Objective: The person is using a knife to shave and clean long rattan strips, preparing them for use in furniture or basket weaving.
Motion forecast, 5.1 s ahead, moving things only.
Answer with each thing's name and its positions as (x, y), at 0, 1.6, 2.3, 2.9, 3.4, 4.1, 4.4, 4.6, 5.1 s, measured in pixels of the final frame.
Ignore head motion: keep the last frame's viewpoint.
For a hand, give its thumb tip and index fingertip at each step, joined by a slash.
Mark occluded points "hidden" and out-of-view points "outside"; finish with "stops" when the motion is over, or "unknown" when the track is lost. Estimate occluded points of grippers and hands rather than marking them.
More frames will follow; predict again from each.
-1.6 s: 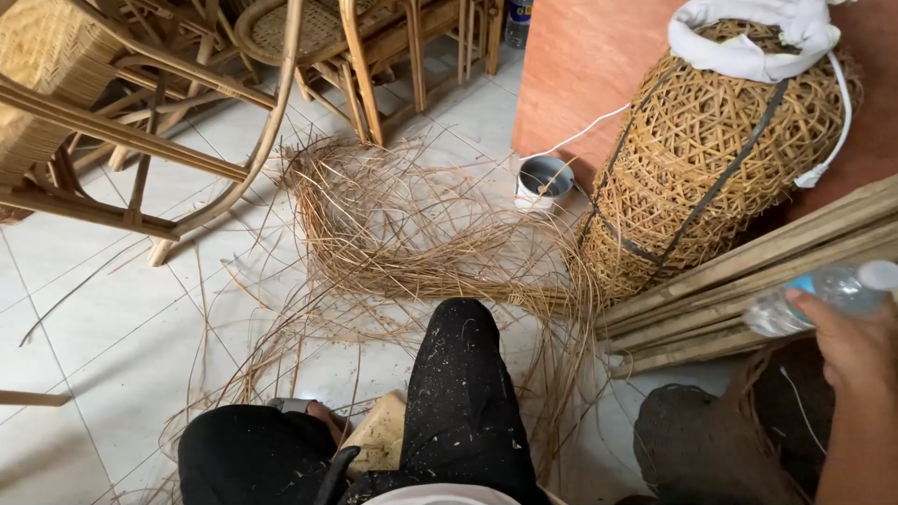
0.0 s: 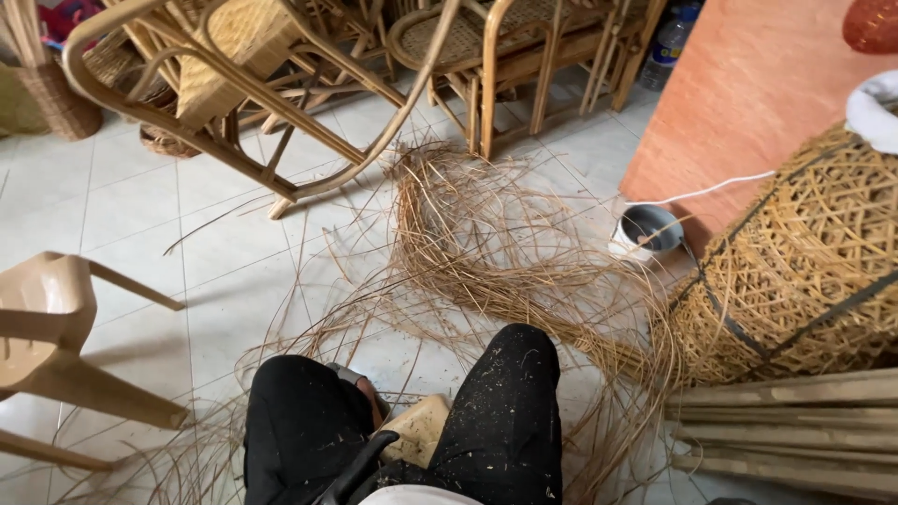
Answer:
black-handled knife: (348, 480) (348, 480) (348, 496) (417, 425) (376, 406) (358, 458) (431, 330) (381, 458) (402, 393)
long rattan strip: hidden hidden outside outside (321, 413) (350, 446) (367, 420) (369, 411) (369, 404)

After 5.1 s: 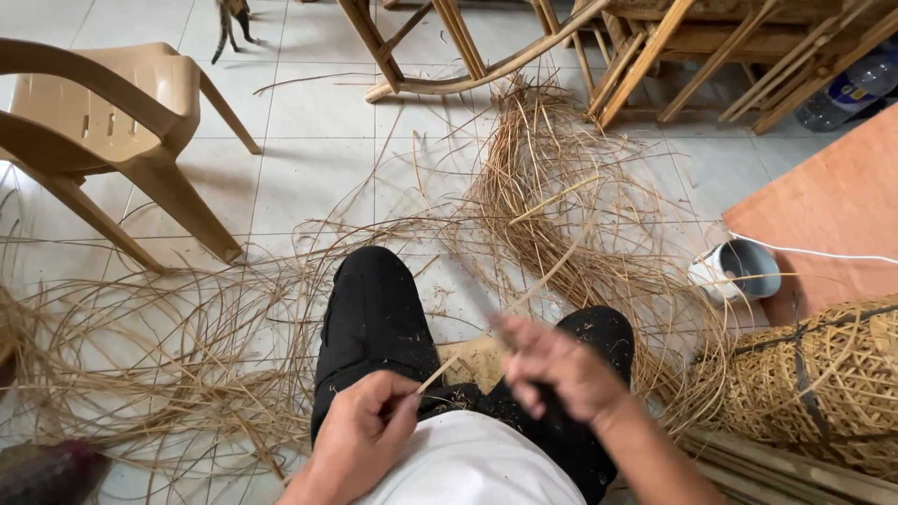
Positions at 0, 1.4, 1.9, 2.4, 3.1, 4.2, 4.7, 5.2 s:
black-handled knife: (502, 330) (590, 303) (531, 349) (472, 349) (540, 302) (505, 317) (569, 309) (488, 331)
long rattan strip: (491, 330) (502, 337) (494, 334) (486, 332) (492, 339) (492, 326) (509, 328) (481, 340)
left hand: (414, 400)/(418, 398) (411, 412)/(408, 424) (427, 404)/(425, 411) (442, 375)/(444, 381) (418, 416)/(417, 432) (419, 394)/(416, 411) (403, 422)/(399, 437) (425, 394)/(423, 409)
right hand: (512, 372)/(485, 324) (593, 289)/(583, 254) (533, 343)/(515, 313) (495, 367)/(472, 332) (550, 320)/(530, 282) (520, 339)/(497, 309) (575, 296)/(562, 260) (509, 351)/(484, 324)

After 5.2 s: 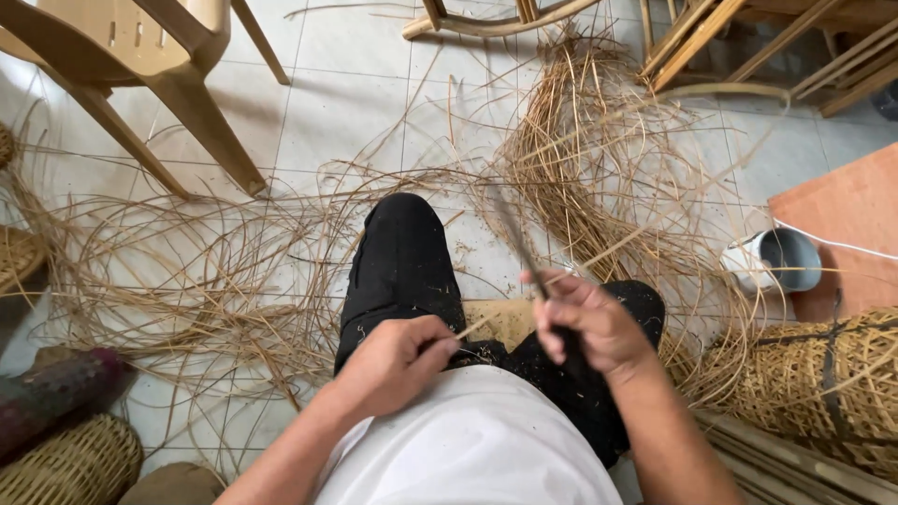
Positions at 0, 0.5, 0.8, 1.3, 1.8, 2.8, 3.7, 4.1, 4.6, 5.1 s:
black-handled knife: (542, 290) (514, 302) (556, 302) (614, 255) (619, 258) (537, 289) (571, 315) (525, 297) (509, 307) (607, 318)
long rattan strip: (519, 299) (510, 299) (503, 288) (524, 312) (525, 316) (521, 287) (511, 289) (504, 306) (508, 304) (476, 229)
left hand: (456, 346)/(451, 361) (459, 346)/(454, 357) (437, 353)/(434, 367) (416, 392)/(413, 407) (406, 401)/(400, 416) (464, 329)/(465, 334) (434, 350)/(425, 365) (461, 341)/(456, 354) (465, 343)/(464, 355) (397, 347)/(407, 352)
right hand: (548, 314)/(524, 283) (522, 324)/(499, 290) (543, 311)/(511, 263) (614, 281)/(594, 235) (623, 282)/(606, 253) (543, 308)/(522, 278) (564, 313)/(537, 282) (533, 319)/(513, 289) (523, 328)/(505, 297) (591, 294)/(569, 276)

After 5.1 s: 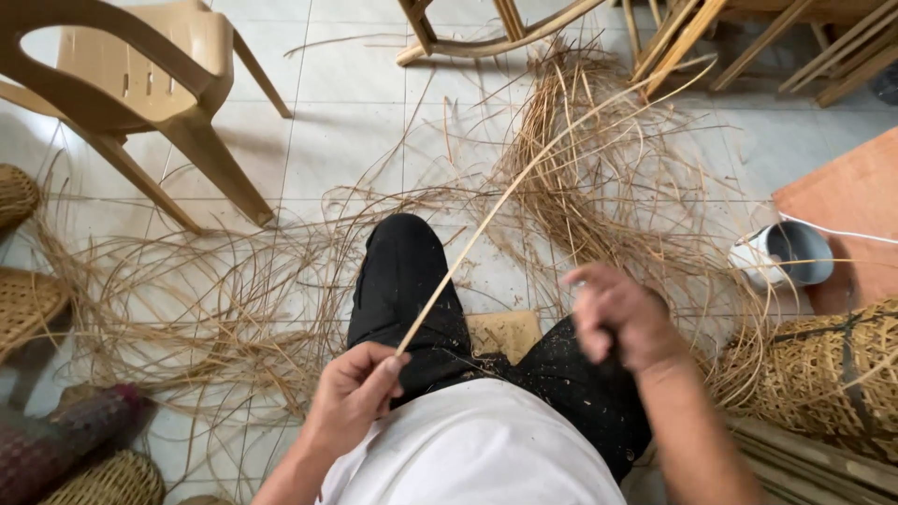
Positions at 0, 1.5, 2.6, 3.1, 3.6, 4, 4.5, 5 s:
black-handled knife: (600, 323) (675, 281) (699, 278) (467, 318) (557, 337) (592, 355) (686, 333) (653, 278)
long rattan strip: (470, 245) (559, 273) (483, 327) (477, 341) (503, 325) (462, 283) (459, 276) (450, 313)
left hand: (401, 365)/(411, 369) (479, 323)/(481, 331) (416, 372)/(418, 383) (567, 430)/(582, 433) (393, 263)/(419, 253) (274, 160)/(294, 148) (155, 163)/(176, 153) (306, 335)/(338, 320)
right hand: (583, 300)/(562, 284) (662, 301)/(648, 262) (678, 277)/(675, 234) (495, 361)/(452, 325) (556, 410)/(510, 358) (602, 390)/(586, 380) (682, 356)/(669, 334) (619, 277)/(595, 260)

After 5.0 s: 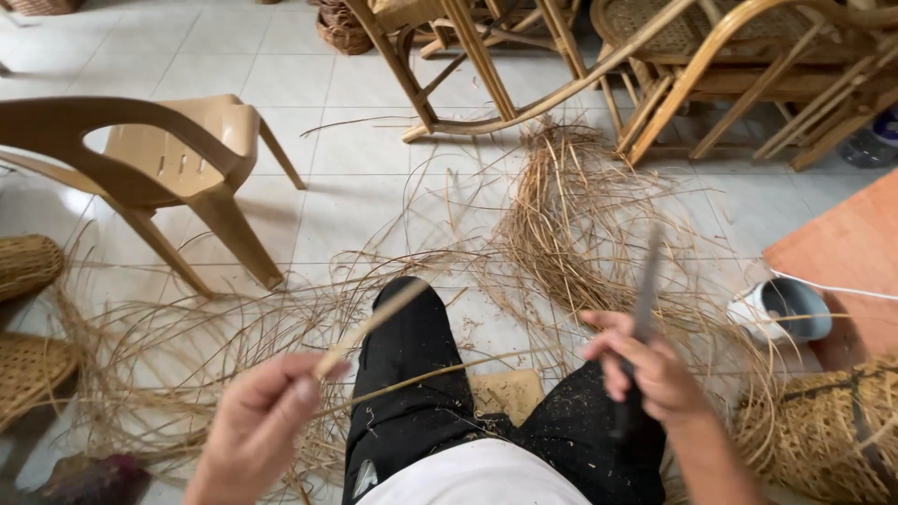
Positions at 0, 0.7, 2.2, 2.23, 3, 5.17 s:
black-handled knife: (640, 334) (611, 306) (481, 419) (477, 421) (544, 406) (571, 383)
long rattan strip: (449, 369) (501, 412) (511, 392) (510, 393) (336, 235) (425, 354)
left hand: (315, 390)/(344, 375) (401, 465)/(412, 453) (513, 382)/(525, 386) (515, 378)/(525, 389) (320, 220)/(342, 194) unknown
right hand: (609, 333)/(585, 317) (585, 291)/(580, 272) (496, 426)/(486, 431) (499, 429)/(490, 434) (537, 419)/(507, 389) (546, 415)/(538, 428)

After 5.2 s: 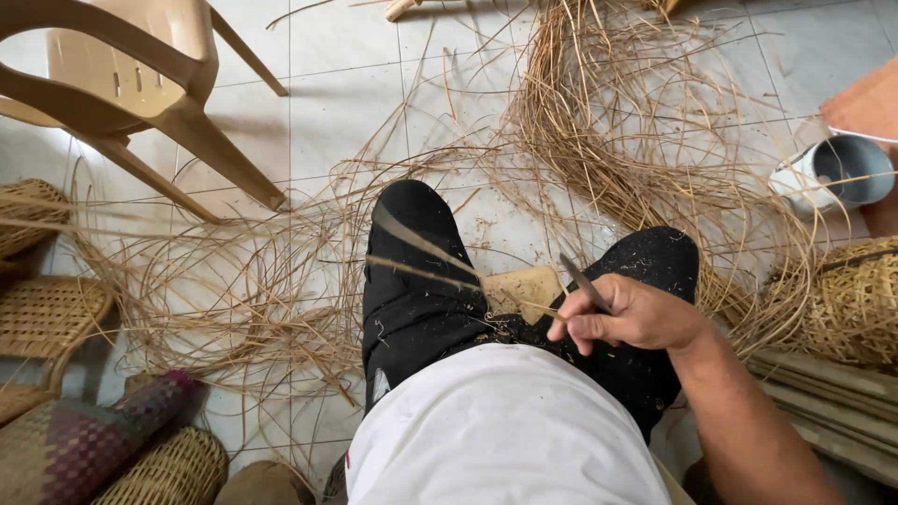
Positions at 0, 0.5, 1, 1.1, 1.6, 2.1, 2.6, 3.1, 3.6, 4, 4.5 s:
black-handled knife: (592, 292) (616, 308) (707, 233) (703, 231) (657, 253) (598, 282) (598, 262) (587, 290) (566, 313) (814, 221) outside
long rattan strip: (428, 275) (381, 291) (342, 195) (350, 198) (433, 222) (474, 257) (494, 289) (507, 306) (503, 304) (598, 300) (638, 246)
right hand: (564, 328)/(556, 340) (584, 339)/(578, 354) (649, 239)/(637, 225) (651, 236)/(640, 218) (612, 268)/(594, 269) (556, 304)/(545, 314) (548, 287)/(535, 293) (537, 324)/(531, 332) (514, 306)/(521, 325) (776, 197)/(760, 225) outside

